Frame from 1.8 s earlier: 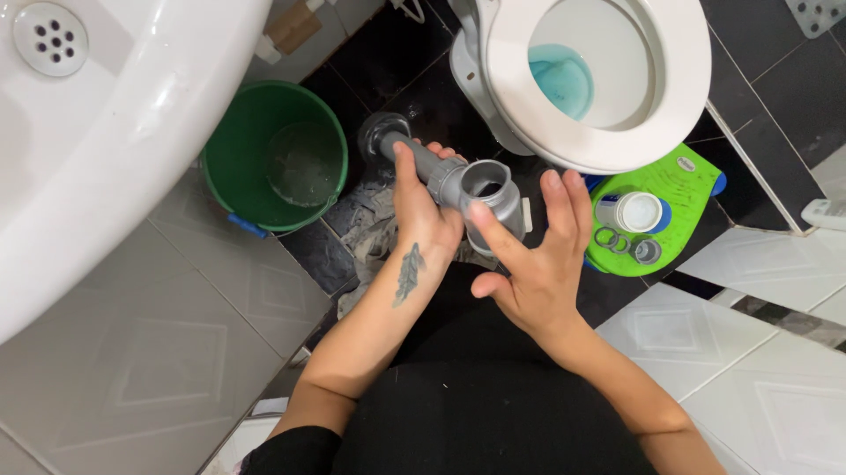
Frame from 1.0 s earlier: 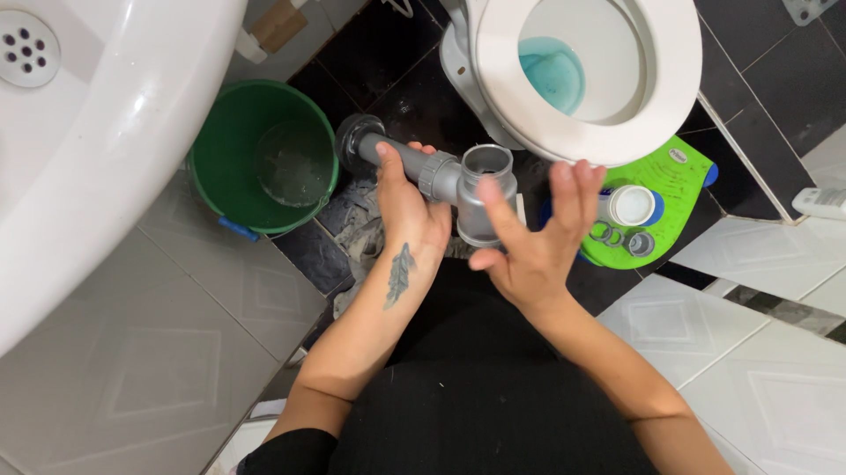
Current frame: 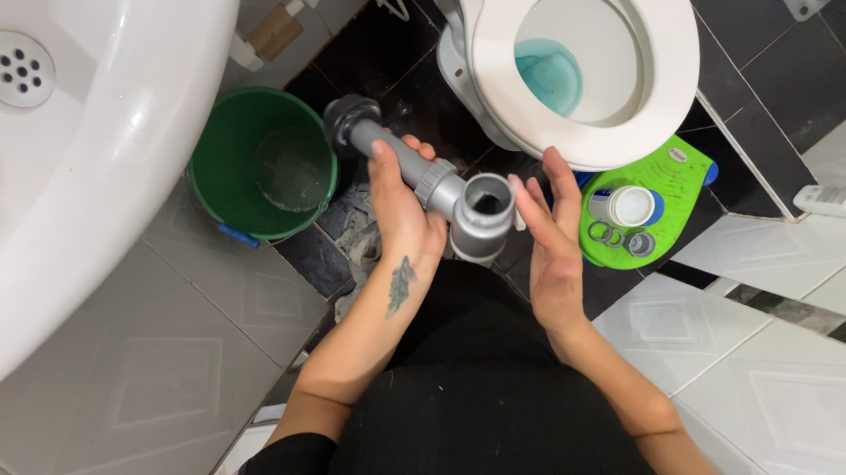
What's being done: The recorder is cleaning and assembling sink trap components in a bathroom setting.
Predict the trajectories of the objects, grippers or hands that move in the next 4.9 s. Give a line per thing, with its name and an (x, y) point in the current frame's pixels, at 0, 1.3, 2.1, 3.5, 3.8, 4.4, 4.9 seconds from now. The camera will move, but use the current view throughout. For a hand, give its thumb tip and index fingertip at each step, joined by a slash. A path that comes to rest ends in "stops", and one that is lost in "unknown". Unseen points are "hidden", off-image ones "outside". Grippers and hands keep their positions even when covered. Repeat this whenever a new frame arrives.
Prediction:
grey plastic sink trap with pipe: (434, 183) (465, 201) (472, 199) (459, 206) (447, 202) stops
left hand: (376, 146)/(397, 139) (477, 224)/(474, 170) (471, 162)/(467, 122) (458, 223)/(464, 169) (439, 231)/(449, 183) (446, 225)/(441, 167) (441, 220)/(439, 164)
right hand: (575, 263)/(509, 182) (640, 225)/(544, 201) (565, 338)/(518, 252) (653, 261)/(563, 223) (562, 295)/(537, 206) (558, 284)/(559, 207) (579, 291)/(546, 217)

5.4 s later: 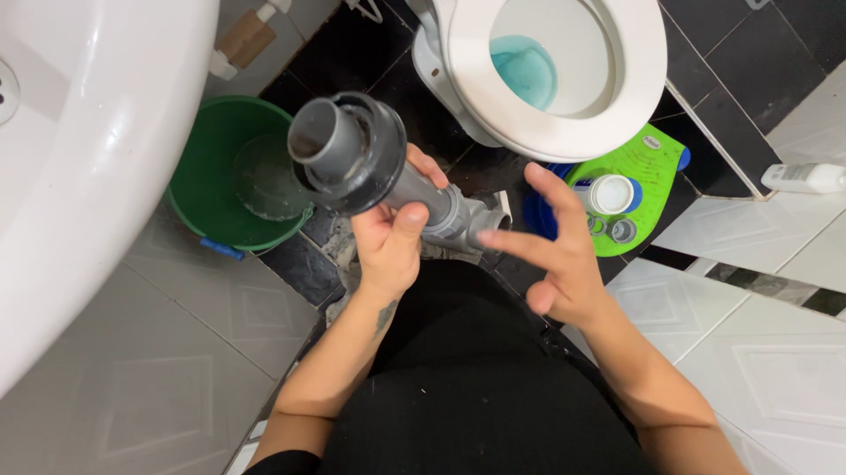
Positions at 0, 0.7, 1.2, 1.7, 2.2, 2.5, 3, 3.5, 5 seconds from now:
grey plastic sink trap with pipe: (418, 195) (426, 201) (430, 210) (444, 212) (440, 209) (439, 210) (435, 210) (425, 200) (408, 218)
left hand: (420, 212)/(413, 157) (385, 161)/(413, 170) (395, 167)/(419, 172) (418, 166)/(447, 182) (407, 166)/(427, 173) (406, 167)/(426, 174) (404, 161)/(416, 158) (436, 206)/(420, 169) (410, 235)/(398, 181)
right hand: (544, 297)/(491, 233) (518, 300)/(489, 216) (516, 278)/(495, 190) (517, 288)/(475, 201) (509, 292)/(473, 207) (572, 288)/(500, 206) (581, 237)/(500, 193) (542, 305)/(488, 240) (558, 348)/(497, 267)

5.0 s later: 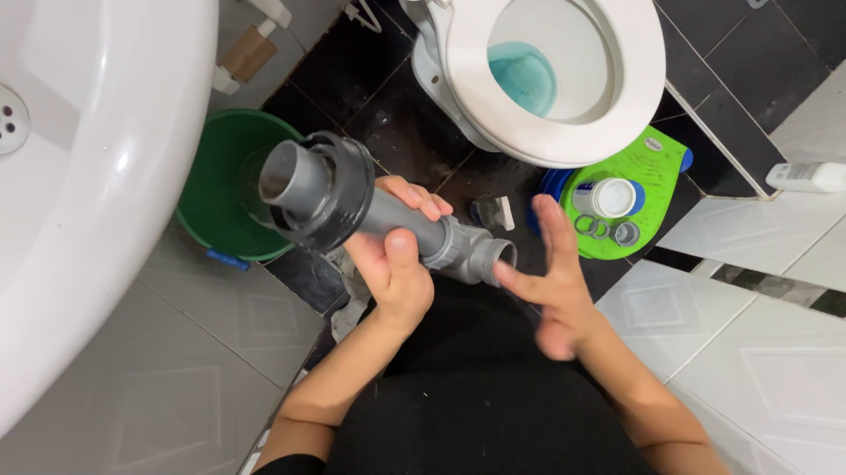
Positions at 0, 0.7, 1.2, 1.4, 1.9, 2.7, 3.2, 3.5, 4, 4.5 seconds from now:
grey plastic sink trap with pipe: (403, 224) (413, 197) (421, 192) (415, 193) (411, 191) (417, 207) (444, 210) (448, 211) (449, 214) (439, 209)
left hand: (405, 241)/(392, 189) (425, 190)/(412, 162) (434, 179)/(399, 134) (427, 175)/(394, 130) (421, 172)/(385, 126) (406, 171)/(379, 126) (441, 182)/(424, 145) (443, 183)/(420, 140) (449, 200)/(423, 155) (440, 176)/(411, 133)
right hand: (559, 349)/(496, 269) (562, 349)/(510, 270) (537, 358)/(487, 294) (557, 354)/(503, 277) (564, 324)/(503, 266) (563, 351)/(507, 271) (510, 346)/(496, 247) (564, 345)/(514, 258) (593, 318)/(499, 245) (518, 275)/(519, 232)

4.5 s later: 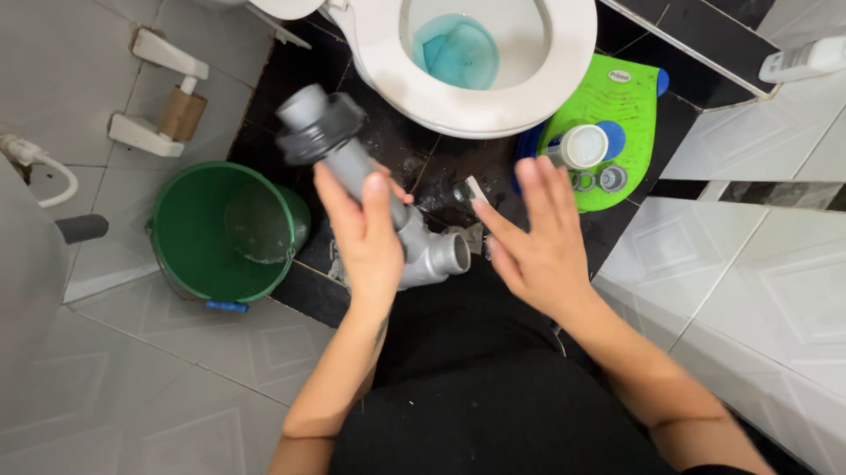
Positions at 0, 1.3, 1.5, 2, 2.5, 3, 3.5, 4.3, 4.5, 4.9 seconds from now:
grey plastic sink trap with pipe: (386, 206) (417, 198) (403, 194) (406, 203) (407, 198) (387, 208) (406, 220) (408, 226) stops
grey ribbed plastic nut: (586, 181) (586, 181) (586, 181) (586, 181) (593, 138) (577, 194) (485, 198) (432, 171) (402, 169) (354, 211)
light grey cleaning rag: (338, 268) (338, 268) (338, 268) (338, 268) (338, 268) (338, 268) (338, 268) (356, 159) (354, 150) (215, 196)
left hand: (374, 174)/(339, 139) (418, 161)/(396, 136) (405, 165)/(372, 140) (402, 176)/(387, 170) (409, 168)/(397, 165) (387, 185)/(366, 176) (419, 223)/(410, 205) (393, 203)/(386, 203) (373, 212)/(367, 219) (372, 228)/(373, 211)
right hand: (489, 250)/(477, 207) (501, 267)/(474, 247) (545, 206)/(545, 195) (572, 170)/(581, 156) (566, 164)/(581, 160) (571, 212)/(572, 202) (497, 221)/(495, 206) (458, 202)/(454, 187) (432, 208)/(431, 176) (409, 223)/(394, 182)

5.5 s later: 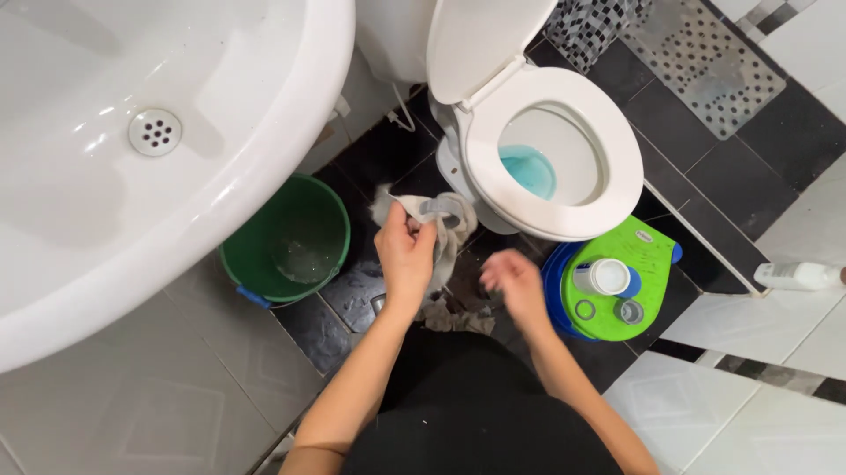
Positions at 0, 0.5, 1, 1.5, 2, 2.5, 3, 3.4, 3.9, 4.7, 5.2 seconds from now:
grey ribbed plastic nut: (440, 211) (392, 221) (412, 218) (446, 228) (458, 235) (444, 240) (460, 251) (449, 254) (452, 254) (397, 227) (383, 244)
light grey cleaning rag: (430, 224) (403, 209) (438, 214) (424, 223) (433, 235) (442, 217) (450, 242) (444, 299) (451, 222) (445, 278) (401, 183)
left hand: (430, 217)/(422, 216) (387, 229)/(375, 218) (416, 232)/(397, 242) (453, 246)/(433, 234) (455, 249)/(437, 242) (449, 250)/(425, 231) (459, 273)/(447, 260) (451, 284)/(441, 266) (447, 269)/(442, 268) (371, 230)/(391, 238) (362, 245)/(381, 251)
right hand: (495, 265)/(487, 264) (448, 224)/(435, 220) (483, 225)/(487, 220) (463, 228)/(460, 207) (458, 233)/(449, 226) (461, 237)/(462, 215) (459, 246)/(453, 235) (450, 264)/(447, 255) (450, 252)/(444, 251) (449, 263)/(438, 255) (418, 214)/(420, 188)

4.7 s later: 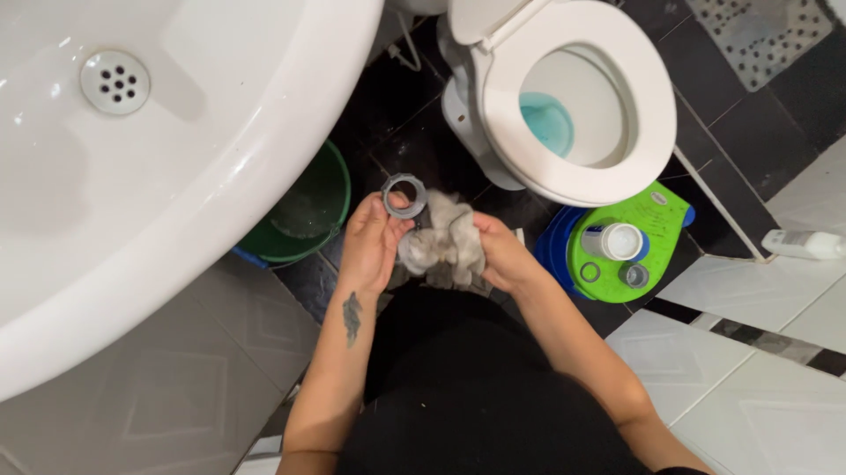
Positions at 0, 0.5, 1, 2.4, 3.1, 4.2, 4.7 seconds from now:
grey plastic sink trap with pipe: (380, 278) (380, 278) (380, 278) (453, 246) (545, 267) (565, 262) (554, 258)
grey ribbed plastic nut: (403, 197) (385, 212) (455, 254) (501, 274) (518, 282) stops
light grey cleaning rag: (446, 243) (400, 138) (393, 172) stops
left hand: (375, 199)/(396, 208) (361, 212)/(383, 219) (432, 251)/(448, 255) (438, 266)/(427, 257) (504, 238)/(470, 236) stops
right hand: (457, 236)/(445, 226) (424, 178)/(426, 150) (461, 263)/(457, 237) (501, 294)/(500, 257) (523, 302)/(517, 264) (530, 298)/(519, 259) (528, 308)/(527, 263)

